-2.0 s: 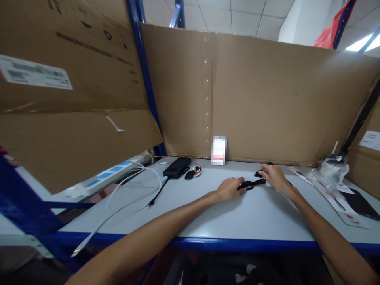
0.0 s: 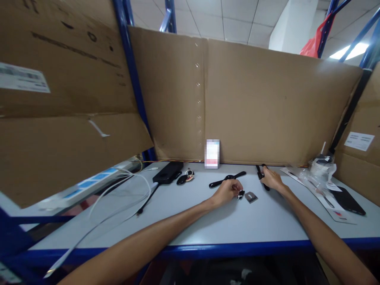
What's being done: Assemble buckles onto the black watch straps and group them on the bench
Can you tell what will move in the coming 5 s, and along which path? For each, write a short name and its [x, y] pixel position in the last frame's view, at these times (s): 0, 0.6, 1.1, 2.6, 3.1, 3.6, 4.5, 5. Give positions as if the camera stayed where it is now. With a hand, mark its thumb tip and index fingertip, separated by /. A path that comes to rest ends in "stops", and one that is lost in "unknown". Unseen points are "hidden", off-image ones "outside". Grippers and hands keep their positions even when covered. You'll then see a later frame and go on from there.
black watch strap: [261, 176] [258, 175] [247, 169] [239, 182] stops
small black buckle piece: [241, 194] [249, 189] stops
left hand: [237, 193]/[242, 192] [236, 185]/[241, 187] [237, 179]/[240, 174] [237, 185]/[238, 190] [238, 185]/[237, 192] stops
right hand: [263, 179]/[263, 173] [266, 179]/[265, 180] [254, 173]/[258, 176] [243, 184]/[244, 186] [243, 183]/[240, 181] [247, 181]/[242, 182] [248, 182]/[241, 183] [250, 182]/[241, 185]

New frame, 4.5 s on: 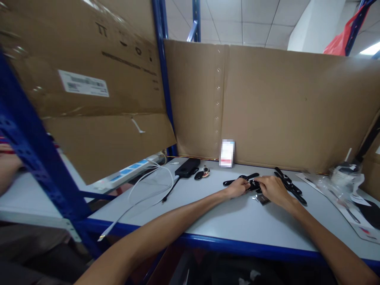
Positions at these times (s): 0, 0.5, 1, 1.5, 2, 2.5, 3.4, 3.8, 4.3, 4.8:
black watch strap: [253, 183] [253, 183] [253, 182] [253, 183] [253, 184] [253, 180] [243, 178] stops
small black buckle piece: hidden hidden hidden hidden [255, 190] [252, 198] stops
left hand: [253, 185]/[247, 191] [253, 185]/[247, 192] [253, 185]/[247, 191] [253, 185]/[247, 192] [255, 182]/[247, 192] [252, 179]/[248, 188] [238, 174]/[239, 174] [272, 235]/[285, 228] [266, 202]/[267, 203] [260, 197]/[259, 203]
right hand: [262, 183]/[254, 184] [263, 184]/[254, 186] [265, 184]/[256, 185] [265, 186]/[255, 188] [264, 184]/[255, 187] [270, 175]/[260, 176] [293, 167]/[287, 167] [297, 173]/[294, 174] [293, 192]/[300, 195] [293, 194]/[295, 193]

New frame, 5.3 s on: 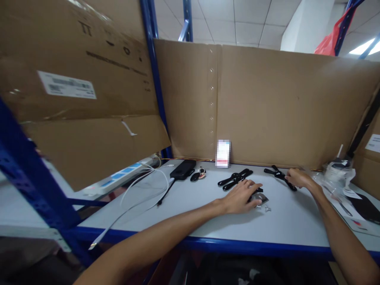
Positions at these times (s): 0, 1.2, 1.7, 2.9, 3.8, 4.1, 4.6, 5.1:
black watch strap: [279, 175] [264, 181] [259, 173] [255, 180] stops
left hand: [262, 203]/[262, 189] [261, 188]/[258, 177] [255, 178]/[253, 187] [253, 183]/[251, 190] stops
right hand: [286, 178]/[291, 186] [272, 179]/[276, 184] [274, 161]/[275, 165] [258, 180]/[255, 179] [262, 179]/[252, 179] stops

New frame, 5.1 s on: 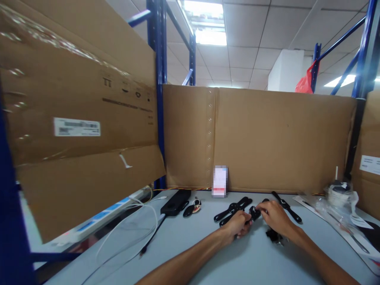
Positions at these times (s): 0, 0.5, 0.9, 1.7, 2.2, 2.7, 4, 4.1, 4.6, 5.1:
black watch strap: [255, 213] [255, 213] [256, 212] [255, 215] [253, 212] [254, 214] [253, 212] [251, 209] [246, 204] [247, 210]
left hand: [252, 216]/[251, 223] [253, 215]/[250, 224] [253, 216]/[251, 224] [252, 217]/[252, 224] [252, 216]/[251, 223] [252, 217]/[251, 225] [247, 214]/[246, 222] [245, 211]/[244, 220] [240, 207]/[238, 215] [242, 214]/[242, 214]
right hand: [263, 211]/[253, 211] [263, 211]/[253, 210] [263, 211]/[253, 210] [264, 211]/[252, 211] [262, 211]/[255, 214] [259, 209]/[254, 207] [266, 219]/[263, 219] [264, 219]/[261, 218] [291, 198]/[292, 200] [289, 209]/[292, 209]

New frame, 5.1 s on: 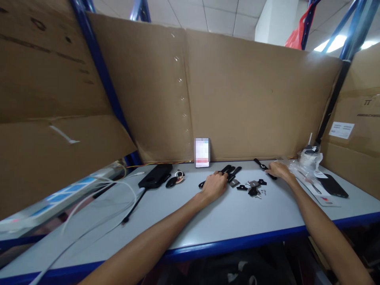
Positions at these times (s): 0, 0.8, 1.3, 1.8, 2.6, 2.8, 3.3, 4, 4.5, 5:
black watch strap: [264, 168] [265, 166] [247, 173] [242, 174] [237, 177] stops
gray square metal piece: [234, 183] [239, 185] [247, 186] stops
left hand: [226, 179]/[225, 179] [240, 192]/[246, 187] [237, 178]/[237, 170] [237, 177]/[236, 188] [235, 179]/[232, 184] [235, 179]/[233, 184] [233, 179]/[232, 186] stops
right hand: [267, 172]/[270, 172] [272, 172]/[275, 176] [254, 170]/[260, 174] [249, 165]/[252, 166] [241, 180]/[245, 182] [241, 179]/[244, 182] [244, 179]/[239, 179] [243, 179]/[237, 182] [243, 179]/[238, 182] [245, 178]/[240, 183]

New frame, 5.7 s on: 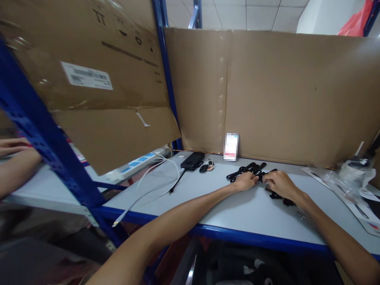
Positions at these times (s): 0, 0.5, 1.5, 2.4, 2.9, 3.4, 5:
right hand: [270, 180]/[263, 184] [270, 179]/[261, 181] [271, 178]/[265, 183] [239, 153]/[237, 155] [253, 153]/[251, 154] [269, 173]/[270, 176] [272, 176]/[276, 183]

